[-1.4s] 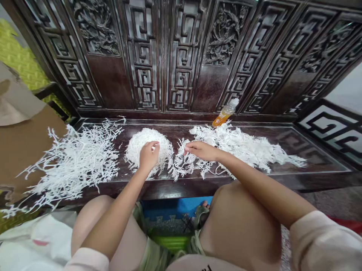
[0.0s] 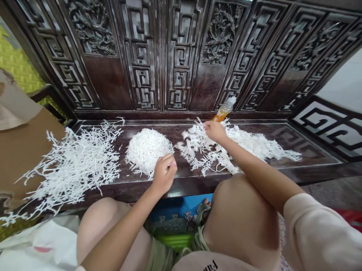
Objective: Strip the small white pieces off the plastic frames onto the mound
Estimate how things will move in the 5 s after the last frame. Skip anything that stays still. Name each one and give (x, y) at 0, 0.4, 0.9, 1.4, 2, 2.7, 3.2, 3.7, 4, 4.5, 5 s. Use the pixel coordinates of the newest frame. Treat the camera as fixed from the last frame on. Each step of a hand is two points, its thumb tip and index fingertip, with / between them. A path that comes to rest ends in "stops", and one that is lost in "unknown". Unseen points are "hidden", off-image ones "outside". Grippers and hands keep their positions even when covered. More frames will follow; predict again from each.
white plastic sprig: hidden (197, 149) (189, 156) (180, 168) (184, 175) (188, 166) (193, 166) (193, 166) (189, 170) (184, 168) (181, 169)
left hand: (174, 158)/(171, 167) (146, 149)/(145, 145) (185, 164)/(186, 154) (175, 152)/(176, 161) (171, 149)/(170, 160) (166, 141)/(164, 153) (176, 152)/(176, 154) (176, 153)/(176, 153) (176, 153)/(176, 156) (172, 156)/(173, 161) (172, 157)/(173, 163)
right hand: (204, 131)/(201, 134) (197, 142)/(196, 144) (182, 148)/(184, 151) (179, 145)/(177, 150) (173, 153)/(177, 159) (175, 148)/(186, 151) (177, 154)/(186, 158) (179, 153)/(182, 160) (178, 154)/(181, 160) (179, 158)/(183, 162) (178, 158)/(183, 161)

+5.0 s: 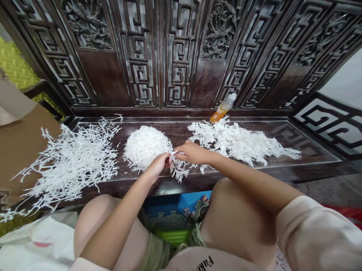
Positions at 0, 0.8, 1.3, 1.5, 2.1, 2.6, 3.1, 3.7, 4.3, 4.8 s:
white plastic sprig: hidden hidden (184, 156) (186, 156) (180, 163) (180, 162) (195, 143) hidden hidden hidden
white plastic sprig: hidden hidden hidden hidden hidden hidden hidden (176, 158) (178, 159) (192, 134)
left hand: (170, 155)/(171, 161) (169, 152)/(170, 159) (170, 151)/(172, 154) (172, 156)/(176, 155) (175, 155)/(175, 158) (173, 154)/(174, 159) (166, 156)/(165, 159) unknown
right hand: (176, 156)/(181, 158) (176, 149)/(180, 153) (188, 143)/(188, 149) (183, 148)/(183, 153) (177, 156)/(180, 160) (178, 154)/(182, 156) (194, 139)/(195, 144) (175, 151)/(179, 159) (178, 157)/(182, 159) (196, 135)/(198, 139)

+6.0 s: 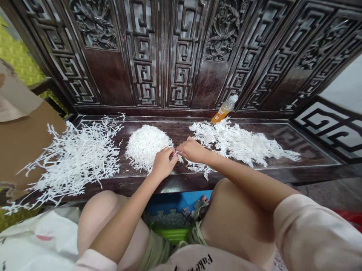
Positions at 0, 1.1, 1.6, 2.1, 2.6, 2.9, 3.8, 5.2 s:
white plastic sprig: (179, 157) (180, 155) (181, 156) (191, 142) hidden hidden hidden hidden
white plastic sprig: hidden hidden hidden hidden hidden (184, 148) (180, 153) (180, 153)
left hand: (175, 155)/(175, 158) (156, 146)/(155, 142) (177, 154)/(178, 158) (167, 153)/(168, 158) (163, 145)/(163, 143) (182, 157)/(181, 156) (178, 151)/(177, 156) (180, 156)/(179, 154)
right hand: (178, 152)/(181, 154) (181, 150)/(186, 152) (180, 153)/(184, 155) (193, 140)/(196, 143) (184, 156)/(187, 155) (183, 157)/(184, 158) (179, 154)/(181, 156) (181, 153)/(178, 150)

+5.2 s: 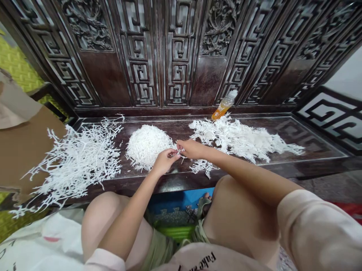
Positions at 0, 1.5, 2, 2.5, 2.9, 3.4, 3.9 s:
white plastic sprig: hidden (186, 164) (186, 166) (194, 164) (198, 163) (200, 166) (199, 167)
left hand: (179, 155)/(179, 153) (176, 150)/(177, 148) (176, 148)/(174, 153) (172, 145)/(173, 147) (180, 152)/(179, 148) (181, 155)/(183, 151) (181, 155)/(181, 155)
right hand: (180, 152)/(178, 149) (179, 152)/(181, 155) (176, 155)/(178, 156) (175, 149)/(178, 153) (178, 153)/(178, 158) (182, 160)/(182, 164) (183, 157)/(187, 160)

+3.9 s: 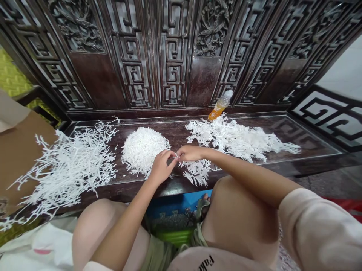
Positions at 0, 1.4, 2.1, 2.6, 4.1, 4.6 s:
white plastic sprig: (196, 170) (182, 169) (194, 149) hidden hidden hidden
white plastic sprig: hidden hidden hidden (181, 170) (189, 149) hidden
left hand: (177, 159)/(177, 158) (170, 156)/(172, 153) (160, 158)/(161, 163) (167, 156)/(168, 155) (149, 146)/(149, 144) (168, 150)/(170, 156)
right hand: (179, 160)/(183, 163) (174, 156)/(177, 159) (189, 138)/(191, 142) (173, 158)/(179, 162) (186, 142)/(186, 147) (173, 148)/(175, 152)

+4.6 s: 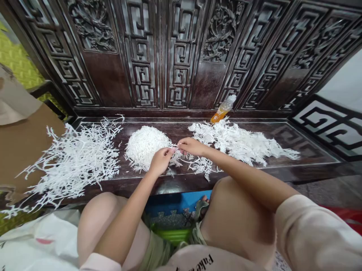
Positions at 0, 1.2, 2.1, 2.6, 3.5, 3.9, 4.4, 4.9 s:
white plastic sprig: (177, 156) (181, 156) (182, 160) (180, 162) (180, 158) (195, 143) hidden hidden
left hand: (173, 148)/(174, 154) (175, 154)/(174, 161) (176, 161)/(178, 156) (175, 156)/(175, 163) (175, 157)/(176, 162) (178, 167)/(180, 168) (180, 156)/(181, 161) (177, 160)/(181, 166)
right hand: (177, 147)/(179, 151) (175, 146)/(174, 149) (176, 148)/(180, 154) (175, 150)/(178, 156) (174, 150)/(176, 154) (193, 136)/(194, 141) (173, 151)/(179, 157) (175, 152)/(178, 156)

